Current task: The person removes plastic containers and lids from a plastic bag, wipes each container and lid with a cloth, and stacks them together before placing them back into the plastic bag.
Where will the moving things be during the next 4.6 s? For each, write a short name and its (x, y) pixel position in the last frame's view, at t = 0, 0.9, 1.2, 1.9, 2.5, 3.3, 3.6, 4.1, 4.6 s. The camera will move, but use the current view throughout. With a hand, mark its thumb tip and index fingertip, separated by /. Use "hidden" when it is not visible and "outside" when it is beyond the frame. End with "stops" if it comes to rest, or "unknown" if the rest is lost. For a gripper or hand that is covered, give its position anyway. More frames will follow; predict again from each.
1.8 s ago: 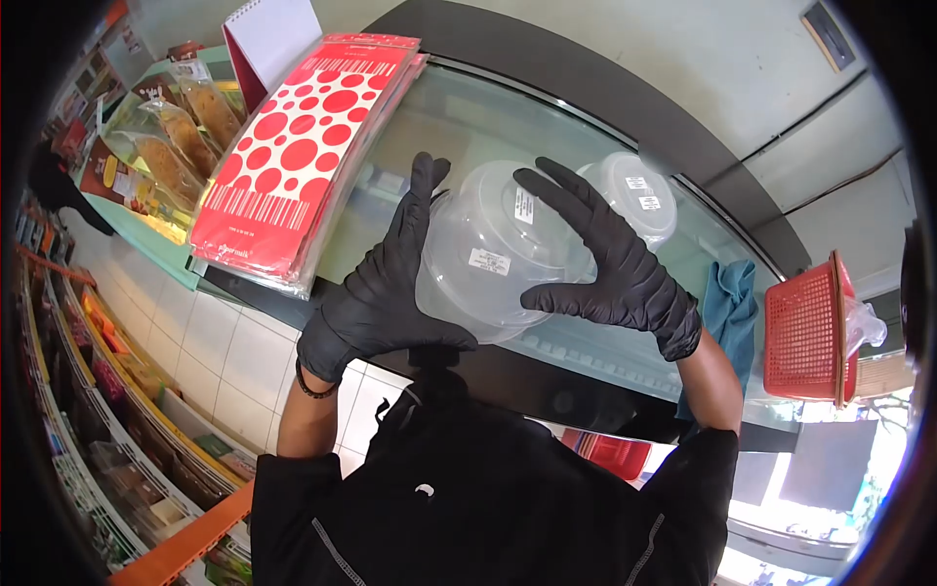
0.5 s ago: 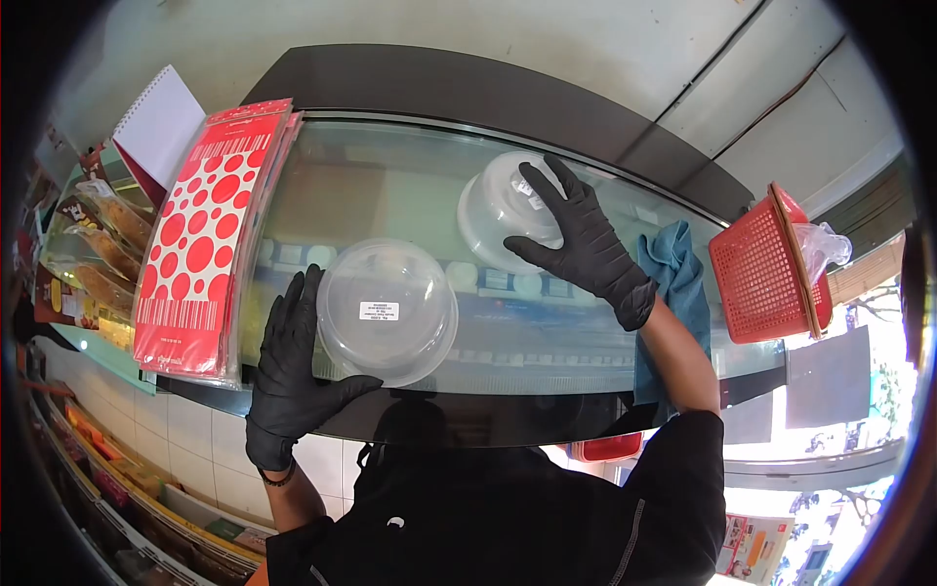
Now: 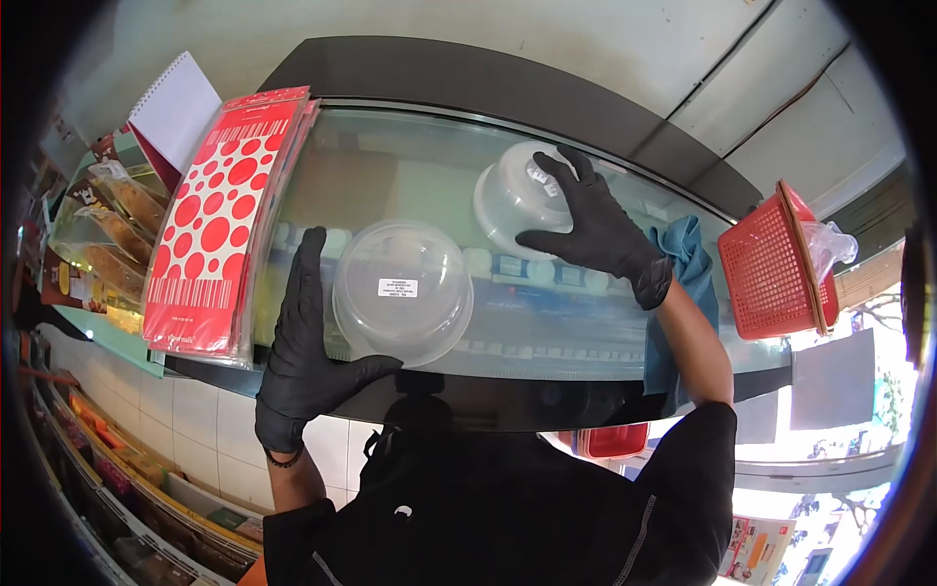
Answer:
clear round plastic container: (530, 198) (565, 206) (549, 214) (393, 283) (393, 268) (478, 294) (467, 290) (479, 310) (478, 323)
clear round plastic container: (527, 204) (557, 217) (538, 232) hidden hidden hidden hidden hidden hidden
blue cloth: (684, 293) (684, 293) (684, 293) (684, 293) (684, 293) (684, 293) (684, 293) (679, 300) (526, 288)
left hand: (396, 363)/(321, 236) (420, 317)/(339, 210) (436, 331)/(394, 222) (359, 387)/(297, 289) (377, 340)/(329, 269) (493, 386)/(537, 328) (462, 373)/(525, 341) (446, 414)/(385, 204) (453, 399)/(448, 212)
right hand: (525, 238)/(540, 155) (667, 186)/(580, 160) (647, 197)/(568, 159) (410, 332)/(350, 236) (403, 313)/(371, 201) (598, 273)/(525, 267) (592, 271)/(526, 249) (670, 302)/(672, 275) (477, 387)/(419, 344)

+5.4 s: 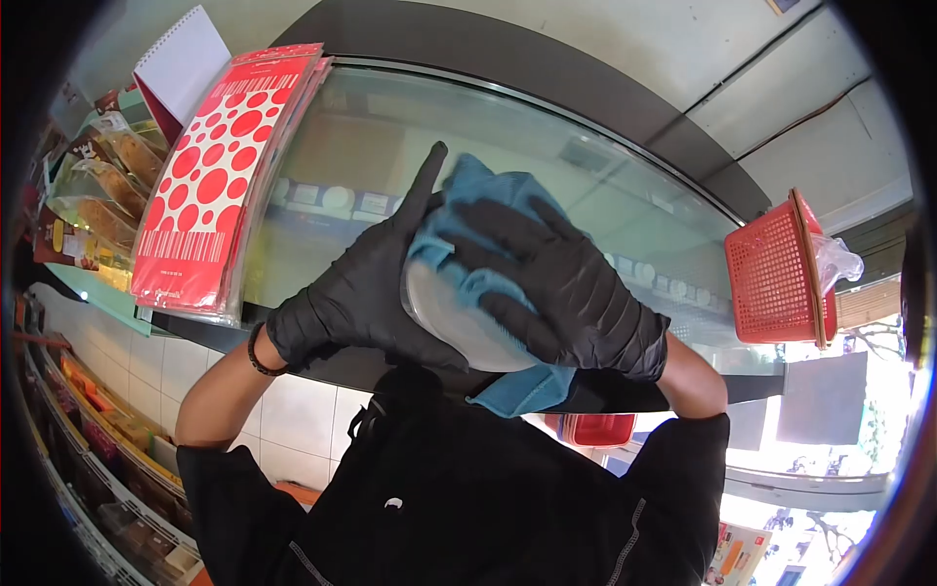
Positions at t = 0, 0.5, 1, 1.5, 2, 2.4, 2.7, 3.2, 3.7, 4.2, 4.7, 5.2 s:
clear round plastic container: (476, 300) (485, 280) (499, 255) (372, 72) (364, 78) stops
blue cloth: (495, 256) (529, 311) (707, 317) (696, 352) (698, 351) (707, 344) (712, 342) stops
clear printed plastic bag of containers: (836, 264) (836, 264) (836, 264) (836, 264) (836, 264) (817, 273) (825, 258) (867, 200) (682, 198) (688, 225) (730, 290) (626, 248)
left hand: (457, 359)/(436, 149) (452, 368)/(480, 202) (562, 357)/(600, 274) (407, 76)/(420, 27) (854, 232)/(861, 214) (854, 236)/(848, 221) (876, 214)/(867, 203) unknown
right hand: (491, 302)/(450, 244) (538, 406)/(513, 393) (749, 313)/(755, 277) (728, 355)/(738, 327) (738, 353)/(746, 337) (745, 354)/(757, 342) (753, 353)/(760, 345) (744, 369)/(770, 343) (785, 348)/(823, 316) (818, 145)/(796, 106) (906, 264)/(884, 153) (783, 185)/(746, 127)

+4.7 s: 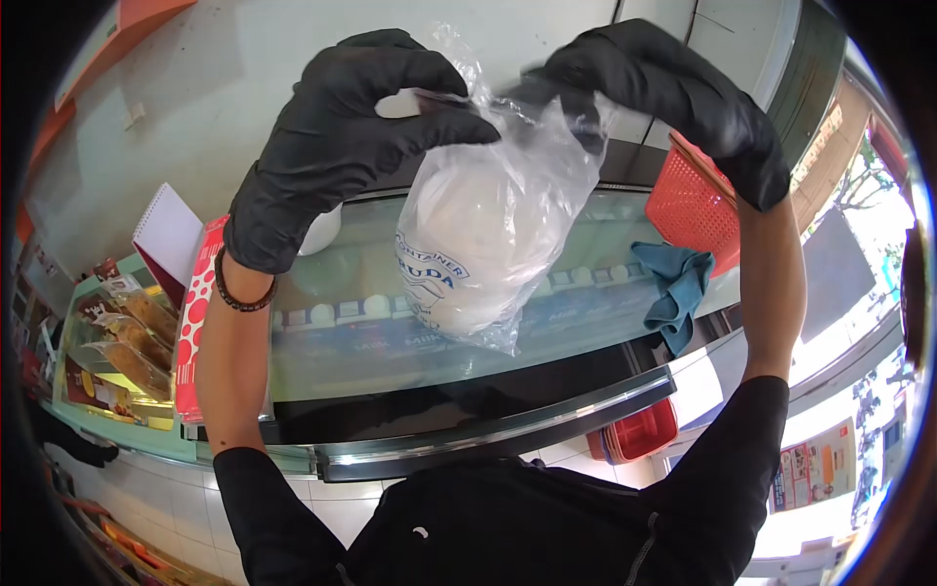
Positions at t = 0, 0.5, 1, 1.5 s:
clear printed plastic bag of containers: (490, 227) (466, 244) (474, 241) (503, 237)
left hand: (460, 131)/(457, 100) (389, 62)/outside (415, 275)/(358, 168) (450, 317)/(429, 223)
right hand: (600, 111)/(553, 74) (515, 155)/(479, 145) (478, 160)/(450, 151) (480, 165)/(470, 159)

